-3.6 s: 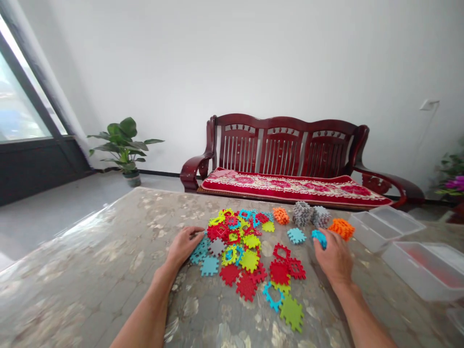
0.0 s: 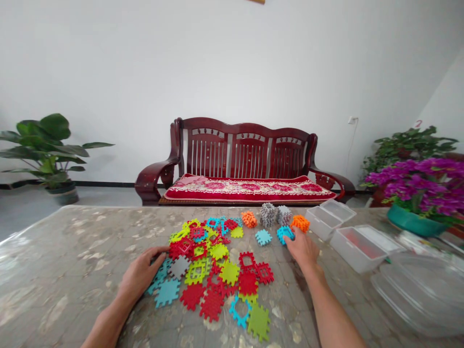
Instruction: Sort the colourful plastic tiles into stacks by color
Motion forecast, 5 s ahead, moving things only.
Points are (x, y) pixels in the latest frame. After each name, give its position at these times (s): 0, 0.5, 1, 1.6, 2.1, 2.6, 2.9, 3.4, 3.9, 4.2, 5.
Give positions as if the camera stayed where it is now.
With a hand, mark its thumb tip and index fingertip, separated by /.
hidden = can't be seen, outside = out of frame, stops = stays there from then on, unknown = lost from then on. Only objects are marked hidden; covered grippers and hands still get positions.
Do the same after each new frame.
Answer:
blue cut-out tile: (241, 310) (241, 310) (241, 310) (224, 274) (223, 275) (228, 268) (240, 259) (240, 260) (243, 255) (270, 232) (284, 233)
solid green tile: (259, 321) (259, 321) (256, 317) (237, 268) stops
red cut-out tile: (247, 260) (247, 260) (246, 262) (231, 243) stops
red window tile: (264, 273) (264, 273) (264, 270) (245, 247) stops
right hand: (286, 235)/(292, 230) (266, 242)/(263, 235) outside/(239, 280) (226, 285)/(227, 250) (225, 286)/(226, 282) (236, 279)/(232, 277) (246, 259)/(243, 254) (249, 268)/(239, 245) (247, 264)/(241, 247) (270, 237)/(273, 228) (284, 237)/(290, 233)

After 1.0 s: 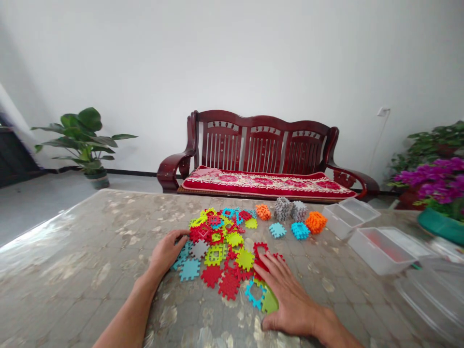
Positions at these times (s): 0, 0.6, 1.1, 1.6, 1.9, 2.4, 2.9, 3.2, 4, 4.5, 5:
blue cut-out tile: (256, 293) (239, 259) (239, 260) (244, 254) (255, 248) (255, 248) (258, 244) (285, 225) (299, 228) stops
solid green tile: (270, 302) (252, 256) stops
red cut-out tile: (261, 250) (246, 232) (245, 230) (245, 230) (245, 230) (245, 230) (245, 230) (245, 230) (245, 230) (245, 230) hidden
red window tile: (278, 260) (260, 237) stops
right hand: (266, 332)/(254, 266) (242, 269)/(242, 239) (241, 271)/(242, 267) (252, 265)/(248, 263) (261, 249)/(258, 243) (263, 257)/(254, 235) (261, 253)/(256, 237) (285, 230)/(288, 221) (299, 231)/(305, 228) (301, 231)/(307, 227) (273, 227)/(269, 220)

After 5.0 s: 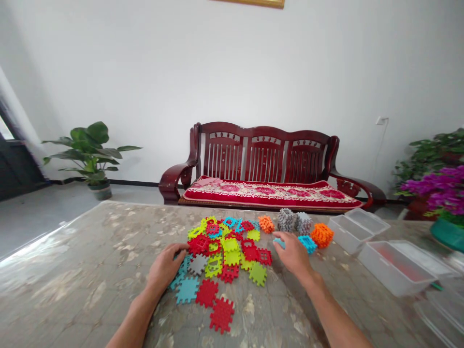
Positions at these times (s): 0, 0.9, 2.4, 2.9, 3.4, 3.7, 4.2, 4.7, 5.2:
blue cut-out tile: (230, 222) (229, 222) (240, 251) (239, 251) (258, 237) (305, 238) stops
right hand: (277, 241)/(272, 233) (232, 227)/(228, 217) (239, 261)/(243, 241) (238, 257)/(240, 239) (260, 247)/(258, 227) (305, 241)/(308, 228) (308, 243)/(311, 233) (252, 245)/(247, 240) (218, 237)/(217, 228)

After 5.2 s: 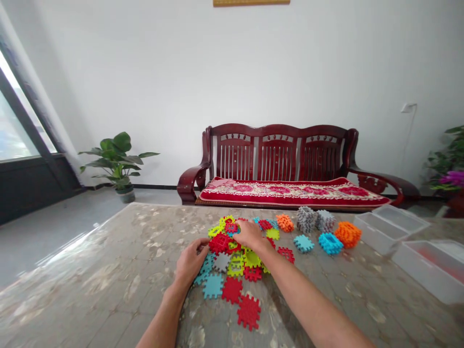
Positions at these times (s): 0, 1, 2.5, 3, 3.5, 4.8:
solid blue tile: (233, 233) (233, 233) (264, 246) (265, 250) (264, 251) (329, 240)
right hand: (238, 236)/(236, 227) (251, 226)/(249, 231) (267, 255)/(265, 240) (265, 258)/(265, 245) (265, 259)/(264, 247) (330, 242)/(336, 236)

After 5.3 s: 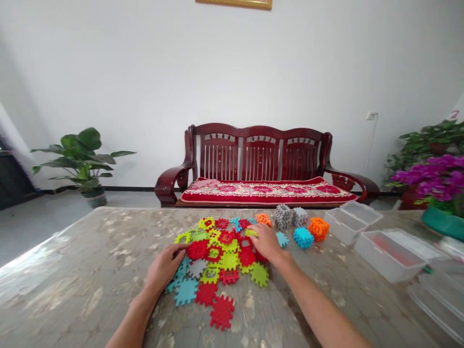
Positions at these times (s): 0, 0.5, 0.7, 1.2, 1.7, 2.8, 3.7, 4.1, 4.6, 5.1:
blue triangular tile: (236, 224) (235, 227) (236, 230) (256, 245) (263, 239) (304, 235) stops
teal window tile: hidden hidden hidden hidden hidden (171, 280) (176, 285) (210, 302) stops
teal window tile: hidden hidden hidden hidden hidden hidden (189, 257) (209, 257) (233, 254) (233, 254)
teal cut-out tile: hidden hidden hidden hidden hidden hidden hidden (212, 272) (197, 256) (207, 245)
left hand: (183, 251)/(188, 247) (182, 251)/(189, 247) (183, 251)/(189, 247) (183, 251)/(189, 247) (184, 251)/(189, 247) (174, 250)/(177, 245) (184, 273)/(182, 270) (212, 246)/(208, 250) (202, 262)/(198, 248) (203, 242)/(205, 239)
right hand: (253, 235)/(246, 230) (239, 230)/(235, 233) (241, 231)/(236, 231) (262, 250)/(257, 241) (270, 242)/(266, 237) (312, 238)/(314, 238) (275, 255)/(268, 252) stops

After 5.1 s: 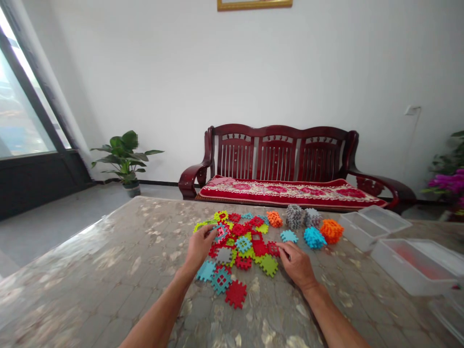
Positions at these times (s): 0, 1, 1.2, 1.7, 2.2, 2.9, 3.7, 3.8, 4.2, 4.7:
teal cut-out tile: (220, 233) (246, 240) (246, 240) (243, 242) (274, 231) (288, 235) stops
left hand: (217, 230)/(219, 228) (204, 240)/(208, 237) (204, 242)/(209, 239) stops
right hand: (281, 248)/(274, 246) (253, 249)/(249, 233) (251, 246)/(246, 233) (248, 248)/(246, 233) (274, 237)/(276, 226) (289, 243)/(299, 230) (251, 250)/(251, 235) (244, 252)/(246, 234) (247, 250)/(245, 234) (243, 249)/(245, 233)

